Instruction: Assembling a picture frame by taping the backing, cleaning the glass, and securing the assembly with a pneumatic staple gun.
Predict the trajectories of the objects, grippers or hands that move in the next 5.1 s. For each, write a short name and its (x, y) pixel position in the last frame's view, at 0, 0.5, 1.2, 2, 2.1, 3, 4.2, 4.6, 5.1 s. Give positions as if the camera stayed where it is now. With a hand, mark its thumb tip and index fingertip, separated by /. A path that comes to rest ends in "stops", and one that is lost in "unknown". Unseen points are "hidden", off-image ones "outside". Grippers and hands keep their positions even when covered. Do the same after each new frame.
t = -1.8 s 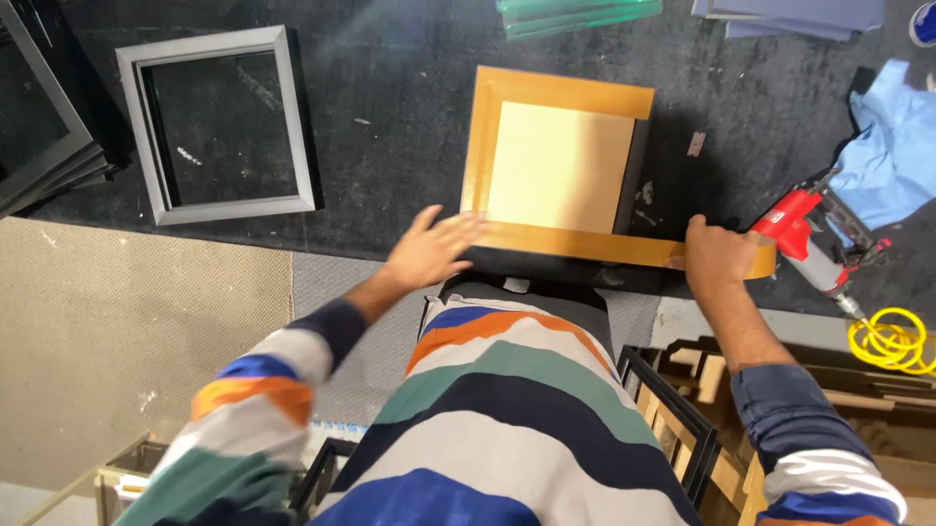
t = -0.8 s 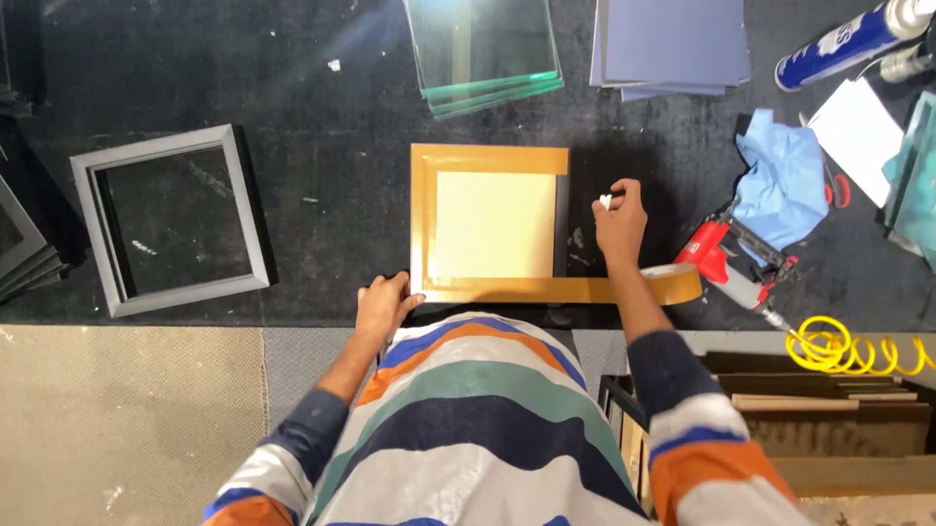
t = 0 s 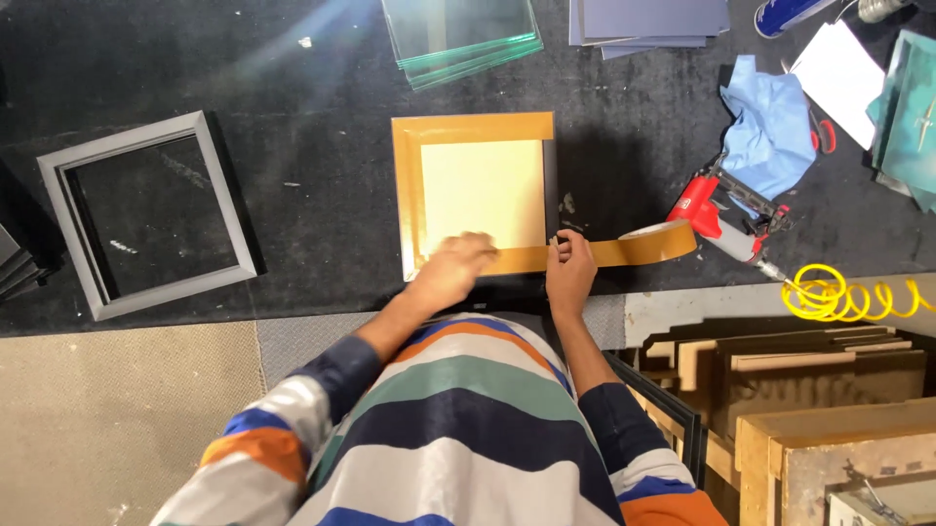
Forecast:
roll of brown tape: (658, 241) (658, 241) (658, 241) (657, 244) (656, 257) (631, 281) (614, 235) (647, 209) (644, 211)
small razor blade: (557, 241) (546, 244) (593, 200) (650, 147) stops
left hand: (483, 265)/(496, 256) (497, 279)/(536, 254) (501, 276)/(542, 247) (528, 287)/(548, 260) (529, 291)/(547, 262) (444, 314)/(466, 287) (443, 270)/(411, 219) (427, 275)/(396, 229) (423, 278)/(400, 233)
right hand: (555, 250)/(558, 237) (549, 252)/(548, 242) (576, 270)/(574, 263) (608, 252)/(607, 242) (608, 240)/(584, 241) (617, 270)/(580, 246) (563, 255)/(575, 225) (585, 241)/(615, 216) (582, 244)/(613, 221)

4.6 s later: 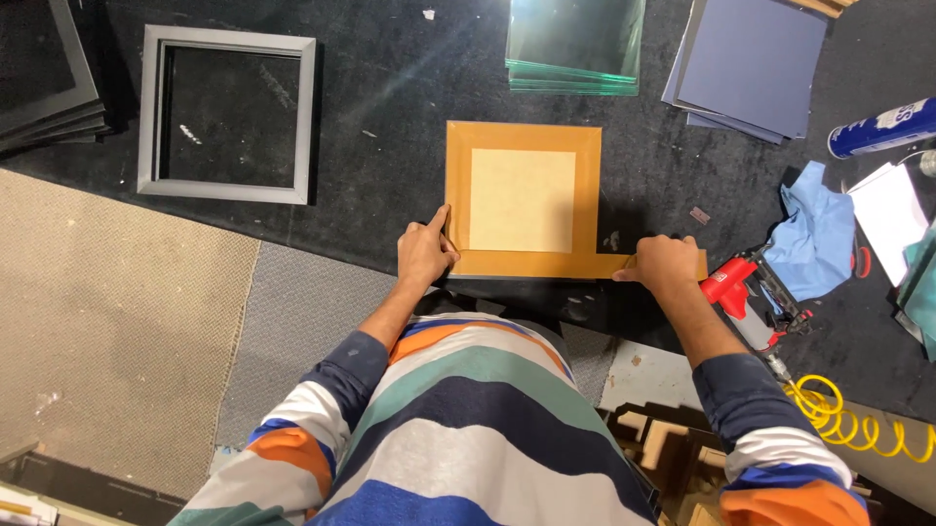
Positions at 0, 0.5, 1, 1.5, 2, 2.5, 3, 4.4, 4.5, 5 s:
roll of brown tape: (683, 266) (679, 267) (678, 265) (675, 265) (675, 265) (678, 264) (677, 263) (664, 259) stops
small razor blade: (699, 215) (699, 215) (699, 215) (699, 215) (699, 215) (699, 215) (699, 215) (704, 193) (670, 204) (598, 260)
left hand: (456, 258)/(442, 206) (451, 260)/(445, 211) (449, 261)/(451, 217) (446, 259)/(456, 223) (447, 260)/(454, 216) (451, 229)/(467, 208) (539, 299)/(554, 257) (488, 248)/(506, 225) (515, 261)/(540, 241) (535, 282)/(571, 263)
right hand: (612, 279)/(647, 266) (608, 280)/(644, 269) (605, 281)/(641, 267) (600, 280)/(636, 265) (604, 282)/(636, 266) (606, 281)/(637, 267) (610, 278)/(640, 265) (693, 200)/(698, 198) (663, 218)/(666, 208) (597, 270)/(600, 255)

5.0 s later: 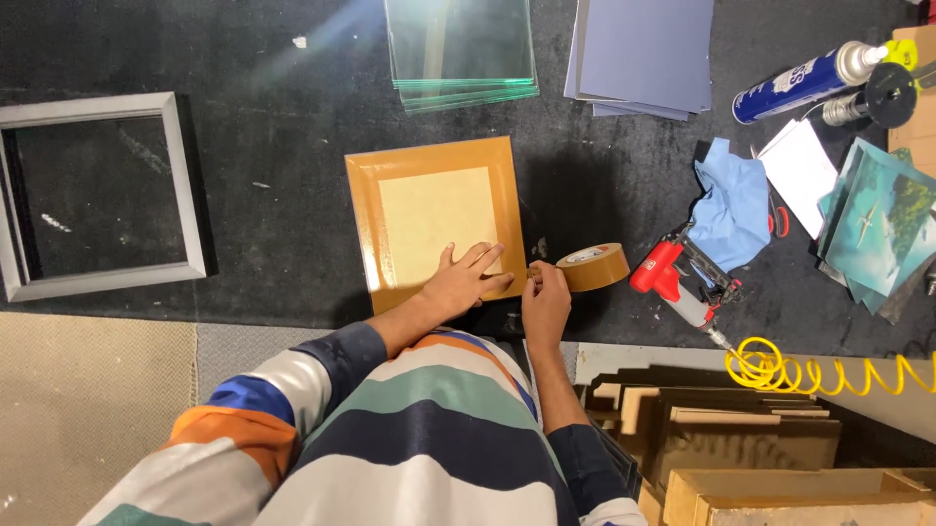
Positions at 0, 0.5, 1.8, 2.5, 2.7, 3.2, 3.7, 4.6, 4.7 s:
picture frame with taped backing and airplane print: (436, 224) (439, 225) (437, 223) (438, 226) (438, 224) (439, 228) (442, 202) (435, 148) (433, 148)
roll of brown tape: (592, 266) (592, 266) (592, 266) (644, 203) (648, 216) stops
small razor blade: (532, 272) (533, 272) (579, 272) (598, 236) (604, 226) (604, 226) hidden hidden hidden
left hand: (476, 304)/(507, 277) (479, 306)/(511, 278) (491, 305)/(516, 276) (508, 296)/(526, 276) (498, 324)/(504, 291) (396, 298)/(355, 270) (349, 233)/(369, 242) (222, 212)/(249, 121) (217, 214)/(244, 122)
right hand: (534, 281)/(534, 266) (533, 277)/(534, 265) (575, 270)/(583, 265) (601, 227)/(598, 197) (497, 272)/(500, 235) (484, 261)/(498, 220) (486, 174)/(522, 166) (548, 230)/(566, 168) (535, 229)/(548, 172)

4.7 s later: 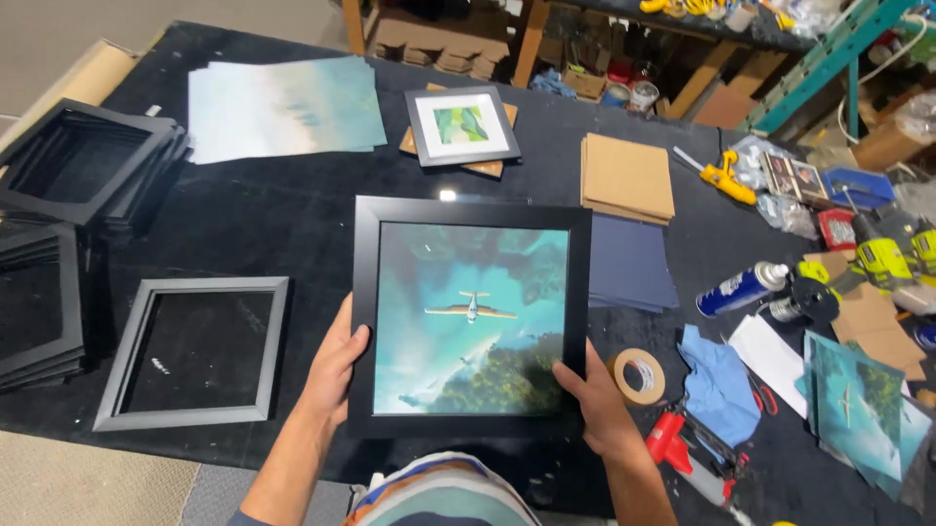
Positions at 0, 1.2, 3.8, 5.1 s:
picture frame with taped backing and airplane print: (471, 317) (516, 306) (459, 130) (459, 130)
empty dark grey frame: (196, 352) (196, 352) (196, 352) (424, 401)
left hand: (367, 324)/(383, 280) (317, 293)/(345, 283) (392, 232)/(392, 221) (489, 487)/(476, 432)
right hand: (555, 361)/(561, 327) (599, 308)/(585, 303) (467, 424)/(452, 404) (474, 417)/(479, 402)

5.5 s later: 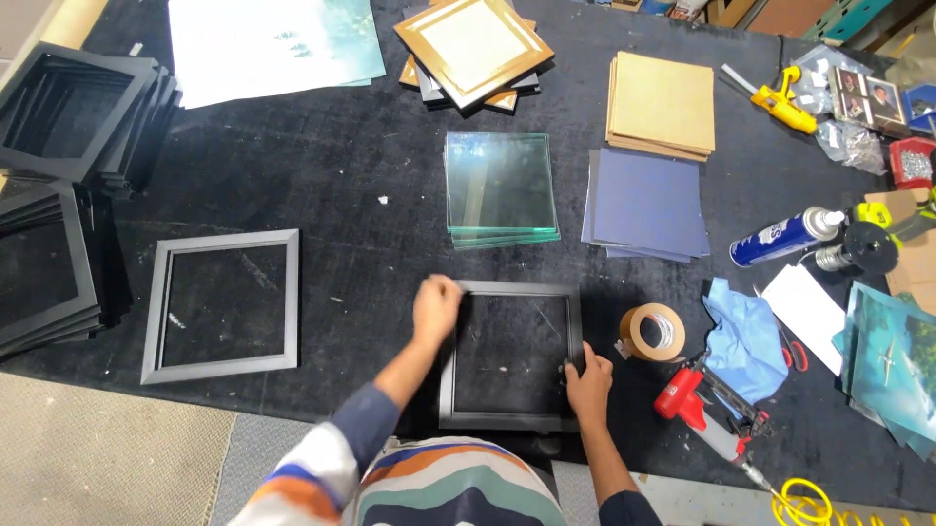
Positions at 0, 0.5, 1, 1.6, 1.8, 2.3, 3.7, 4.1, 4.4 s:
empty dark grey frame: (510, 357) (513, 356) (514, 356) (489, 362) (489, 362) (489, 362) (492, 355) (494, 350) (493, 347)
square glass pane: (499, 183) (499, 181) (494, 181) (496, 358) (490, 365) (490, 361) (494, 347) (506, 348) (506, 348)
left hand: (450, 278)/(456, 294) (450, 209)/(444, 219) (441, 201)/(430, 207) (434, 377)/(428, 385) (433, 395)/(430, 401) (433, 389)/(429, 395) (445, 405)/(426, 364) (430, 385)/(408, 350) (427, 392)/(415, 357)
right hand: (567, 367)/(584, 343) (572, 375)/(586, 341) (573, 374)/(586, 341) (578, 383)/(560, 378) (560, 400)/(538, 404) (539, 400)/(532, 395) (545, 396)/(552, 378) (560, 393)/(580, 370) (542, 410)/(563, 387)

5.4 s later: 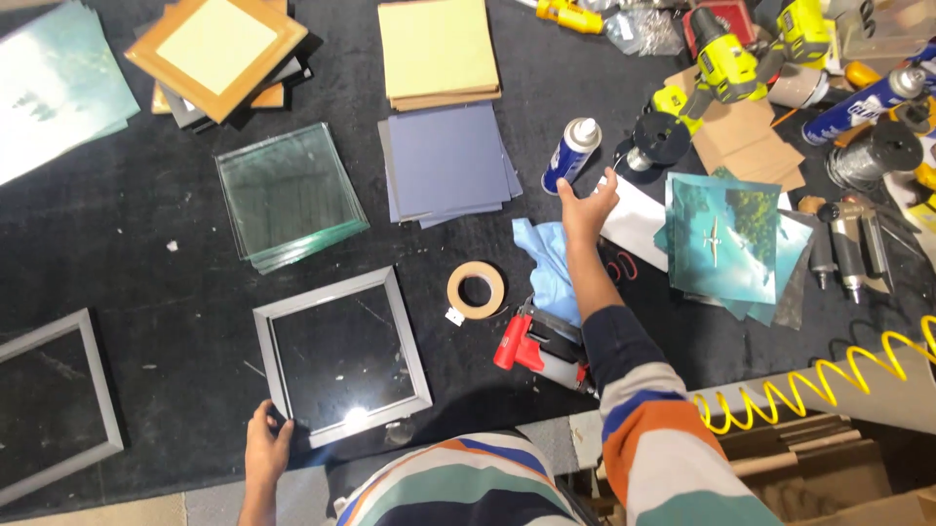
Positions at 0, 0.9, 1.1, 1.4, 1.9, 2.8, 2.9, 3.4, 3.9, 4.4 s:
empty dark grey frame: (342, 358) (349, 353) (354, 352) (355, 350) (355, 351) (360, 349) (359, 347) (332, 360) (336, 354) (344, 348)
blue glass cleaner spray can: (570, 155) (606, 175) (437, 382) (420, 410) (478, 304) (584, 162) stops
light blue cloth: (546, 267) (546, 267) (546, 267) (546, 267) (546, 267) (564, 253) (566, 254) (398, 282) (356, 313) (317, 383)
left hand: (290, 421)/(272, 401) (301, 442)/(293, 412) (304, 434)/(294, 411) (301, 427)/(298, 407) (261, 422)/(277, 416) (303, 418)/(299, 412) (302, 415)/(297, 412) (276, 403)/(253, 358) (283, 400)/(267, 337) (285, 401)/(269, 336)
right hand: (563, 180)/(608, 169) (631, 160)/(623, 143) (417, 382)/(417, 311) (395, 402)/(397, 342) (461, 309)/(514, 258) (533, 274)/(565, 245) (565, 271)/(566, 251) (434, 280)/(451, 272) (346, 326)/(354, 296) (321, 417)/(301, 410)

